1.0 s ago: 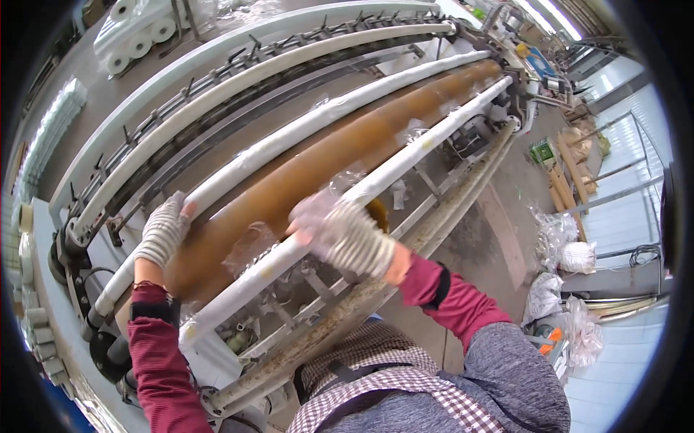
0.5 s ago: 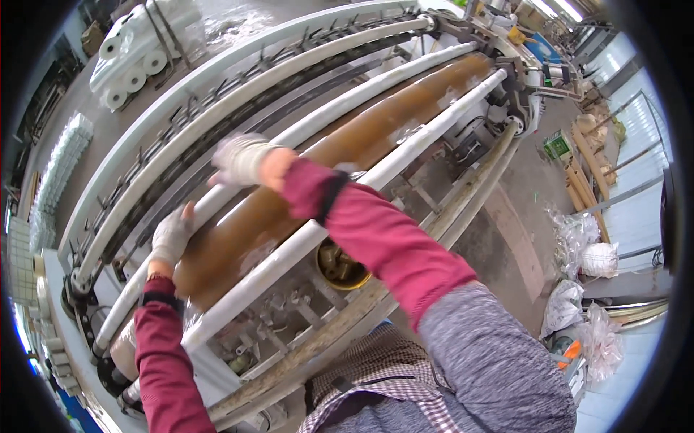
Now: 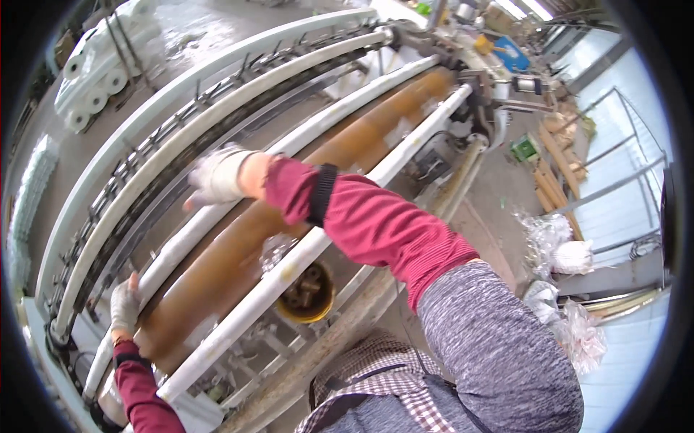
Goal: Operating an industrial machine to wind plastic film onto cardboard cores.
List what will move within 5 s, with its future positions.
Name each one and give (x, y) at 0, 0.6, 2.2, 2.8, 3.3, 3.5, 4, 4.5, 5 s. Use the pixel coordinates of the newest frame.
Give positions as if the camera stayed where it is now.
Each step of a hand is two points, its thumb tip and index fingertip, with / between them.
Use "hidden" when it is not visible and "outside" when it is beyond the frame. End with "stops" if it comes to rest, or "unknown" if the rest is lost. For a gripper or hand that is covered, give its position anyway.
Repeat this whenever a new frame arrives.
left hand: (135, 280)/(135, 285) (304, 113)/(297, 92) (429, 109)/(419, 98) (418, 114)/(411, 101) (452, 98)/(443, 86) (453, 91)/(447, 76) (491, 125)/(488, 119) (494, 178)/(489, 179) (507, 166)/(500, 165)
right hand: (194, 214)/(205, 193) (384, 152)/(377, 144) unknown

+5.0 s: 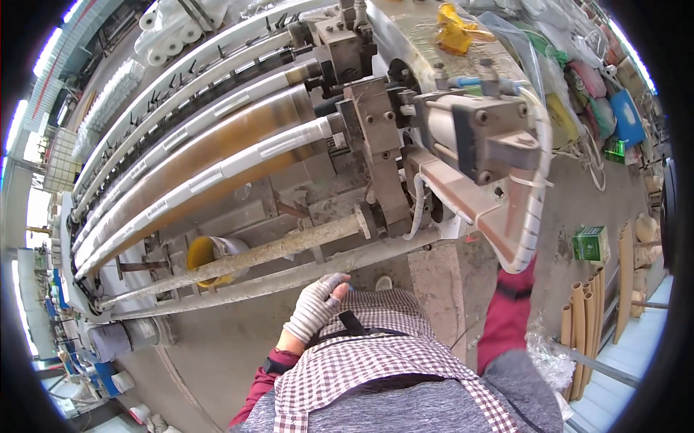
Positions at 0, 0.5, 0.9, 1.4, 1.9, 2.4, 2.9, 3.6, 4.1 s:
gray metal cutting blade: hidden (333, 171) (319, 151) (319, 150) (324, 161) (337, 234) (394, 300) (421, 270) (291, 269)
left hand: (349, 286)/(350, 277) (353, 199)/(336, 178) (337, 175)/(336, 166) (337, 173)/(334, 164) (340, 170)/(336, 161) (336, 235)/(339, 230) (377, 301)/(378, 296) (369, 331)/(365, 332) (283, 328)/(285, 325)
right hand: (513, 178)/(517, 167) (339, 187)/(342, 155) (322, 171)/(322, 140) (324, 176)/(320, 140) (327, 170)/(324, 138) (351, 253)/(342, 227) (409, 310)/(398, 296) (430, 280)/(422, 267) (300, 281)/(290, 258)

